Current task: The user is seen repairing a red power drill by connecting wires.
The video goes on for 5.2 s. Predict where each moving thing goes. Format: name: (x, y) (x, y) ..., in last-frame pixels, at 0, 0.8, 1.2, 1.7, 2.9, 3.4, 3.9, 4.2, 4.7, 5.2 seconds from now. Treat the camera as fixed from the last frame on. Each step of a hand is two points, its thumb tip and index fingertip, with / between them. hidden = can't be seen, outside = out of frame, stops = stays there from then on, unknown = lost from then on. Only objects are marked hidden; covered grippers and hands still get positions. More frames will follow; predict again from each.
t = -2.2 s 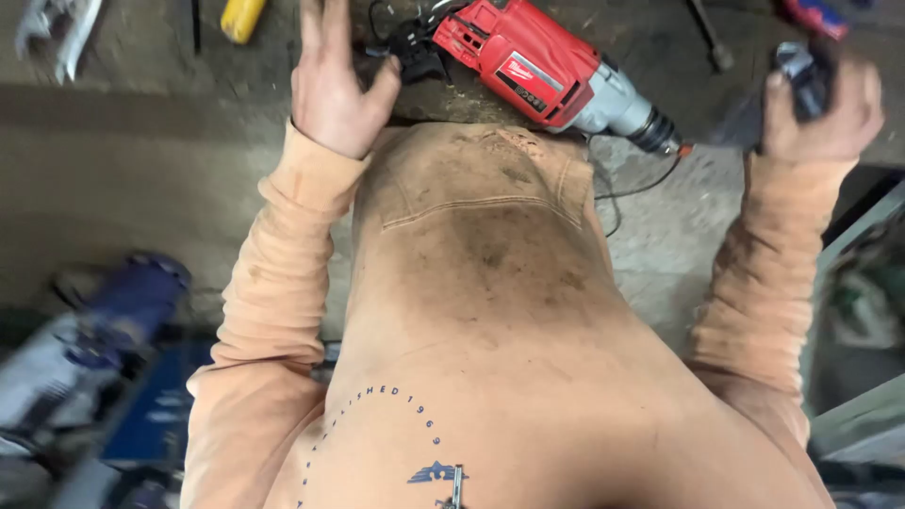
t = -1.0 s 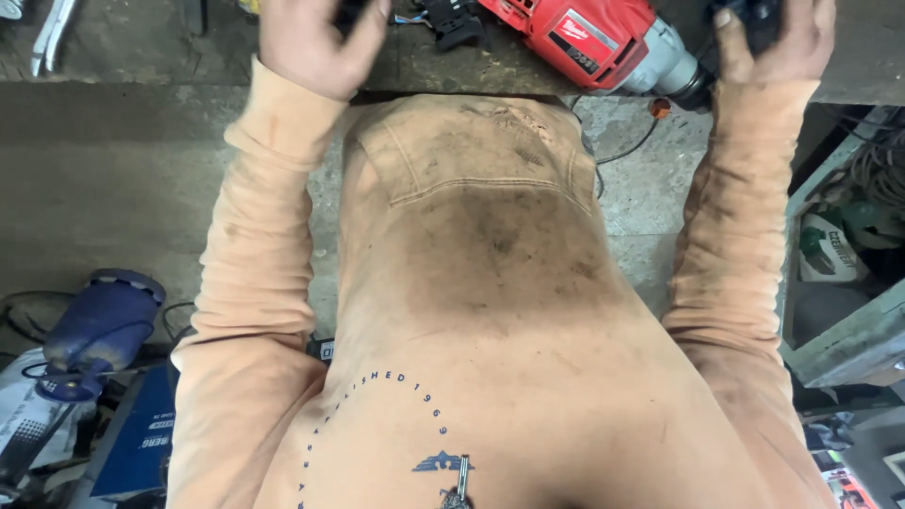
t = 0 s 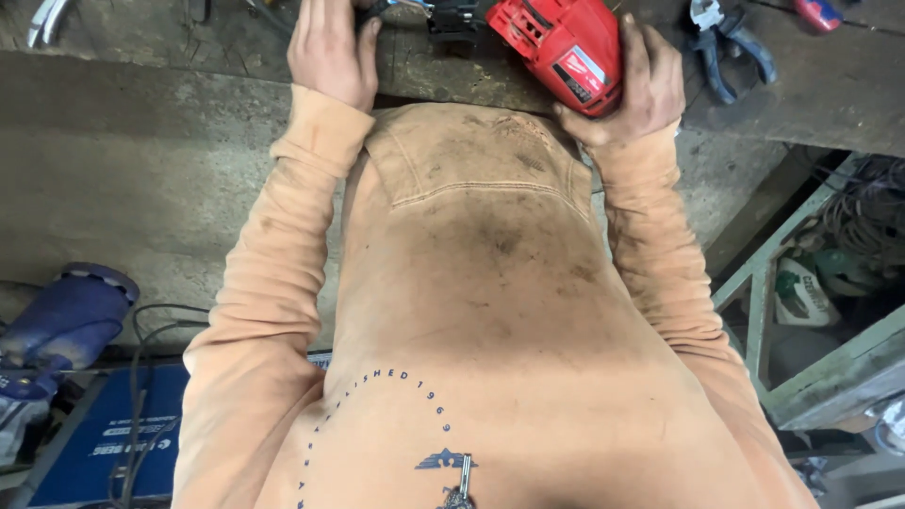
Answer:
red power drill: (573, 54) (587, 60) (589, 63) (571, 95) (579, 109) (562, 93) (563, 67) (572, 61) (591, 56) (592, 58)
left hand: (369, 24)/outside (383, 45)/(379, 38) (382, 55)/(374, 54) (356, 39)/(370, 16) (344, 48)/(362, 36) unknown
right hand: (559, 107)/(626, 21) (568, 102)/(635, 53) (569, 120)/(645, 38) (558, 135)/(607, 68) (566, 145)/(611, 67) (551, 130)/(587, 60) (541, 130)/(582, 34) (509, 104)/(517, 63) (490, 87)/(499, 70) (487, 84)/(498, 64)

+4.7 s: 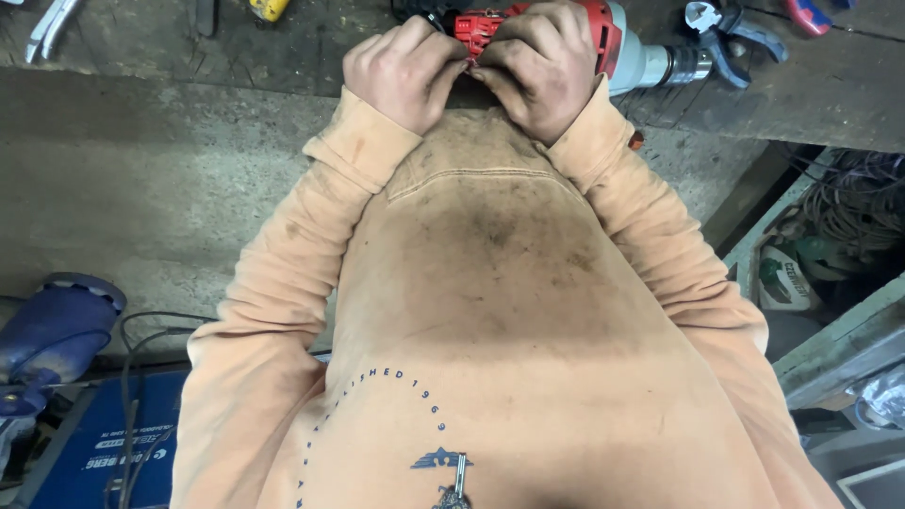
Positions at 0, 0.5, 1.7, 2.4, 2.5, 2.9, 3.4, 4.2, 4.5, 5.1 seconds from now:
red power drill: (587, 40) (589, 42) (537, 52) (539, 35) (532, 32) (584, 42) (583, 42) (592, 41) (590, 36) (606, 50)
left hand: (461, 64)/(454, 53) (452, 59)/(447, 46) (446, 49)/(440, 38) (437, 54)/(433, 41) (435, 55)/(434, 41) (441, 56)/(439, 41) (449, 57)/(442, 44) (456, 63)/(446, 49) (445, 70)/(445, 52) (456, 61)/(451, 46)
right hand: (483, 75)/(492, 58) (480, 72)/(491, 51) (552, 41)/(560, 37) (495, 68)/(496, 56) (499, 64)/(507, 52) (470, 63)/(481, 31) (470, 55)/(469, 40) (469, 55)/(476, 45) (480, 71)/(469, 60) (477, 51)/(493, 47)

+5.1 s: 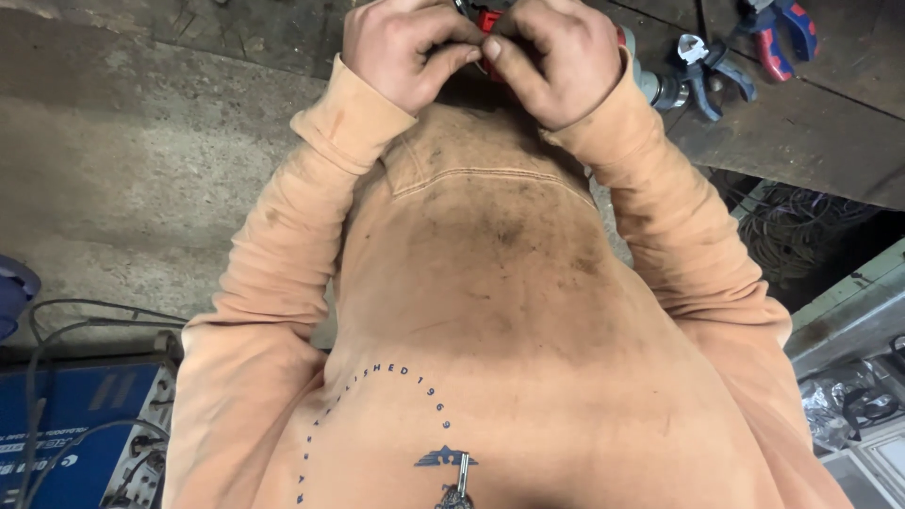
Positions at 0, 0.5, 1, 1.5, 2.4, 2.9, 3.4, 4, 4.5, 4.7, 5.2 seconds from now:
red power drill: (622, 59) (582, 37) (614, 3) outside (564, 5) outside outside outside (440, 9) (433, 13) (454, 20)
dark blue side cutters: (710, 68) (710, 68) (710, 68) (710, 68) (710, 68) (710, 68) (710, 68) (710, 68) (685, 33) (670, 31) (579, 27)
left hand: (471, 55)/(467, 39) (467, 50)/(465, 23) (513, 33)/(523, 2) (506, 6)/outside outside outside outside outside outside outside outside
right hand: (497, 46)/(512, 44) outside (616, 39)/(635, 4) (547, 20)/outside (542, 91)/outside (463, 73)/outside (470, 50)/outside (607, 70)/(625, 15) (628, 78)/(705, 16) (634, 68)/(701, 17) (524, 87)/(534, 57)

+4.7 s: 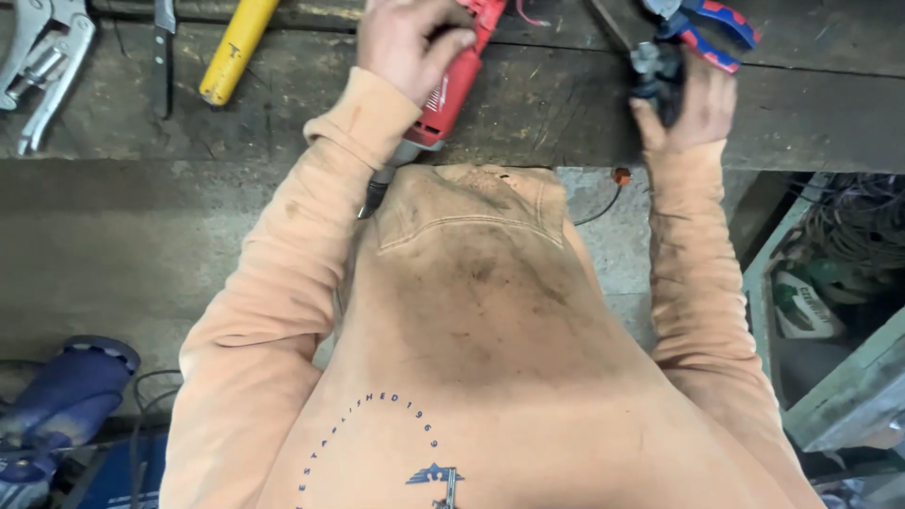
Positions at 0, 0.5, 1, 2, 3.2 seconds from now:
red power drill: (441, 96) (459, 99) stops
dark blue side cutters: (655, 78) (569, 92) (526, 52) (520, 43) (517, 38)
left hand: (467, 28)/(463, 18) (493, 50)/(486, 41) stops
right hand: (637, 102)/(694, 50) (533, 138)/(537, 112) (531, 120)/(554, 64) (529, 117)/(549, 56) (533, 111)/(546, 59)

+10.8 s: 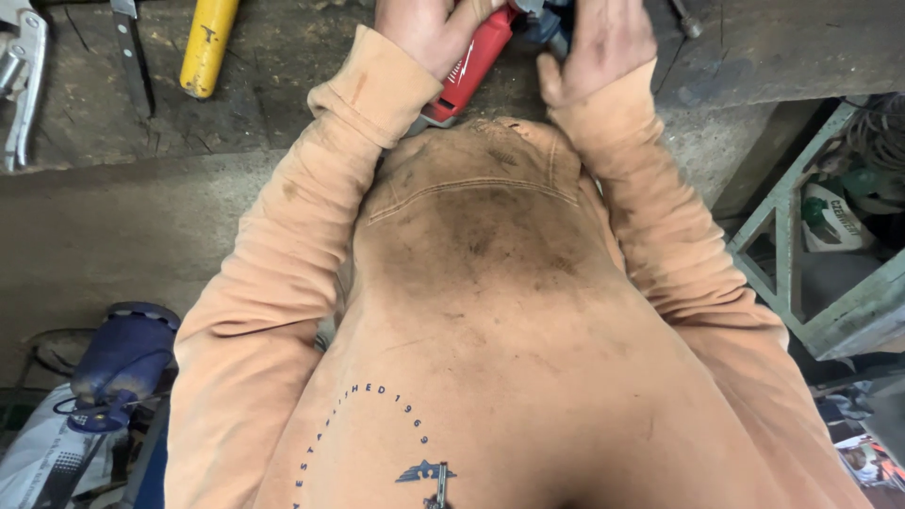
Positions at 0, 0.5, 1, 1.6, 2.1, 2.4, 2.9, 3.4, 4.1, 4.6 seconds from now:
red power drill: hidden (453, 59) (383, 55) stops
dark blue side cutters: (546, 23) (615, 61) (569, 70) stops
red and blue combination pliers: hidden hidden outside (489, 79) (494, 67) (486, 66) stops
right hand: (555, 59)/outside (612, 95)/(642, 40) (686, 8)/outside (519, 170)/(487, 148) (530, 148)/(467, 118) (530, 145)/(463, 127) (521, 142)/(472, 139) stops

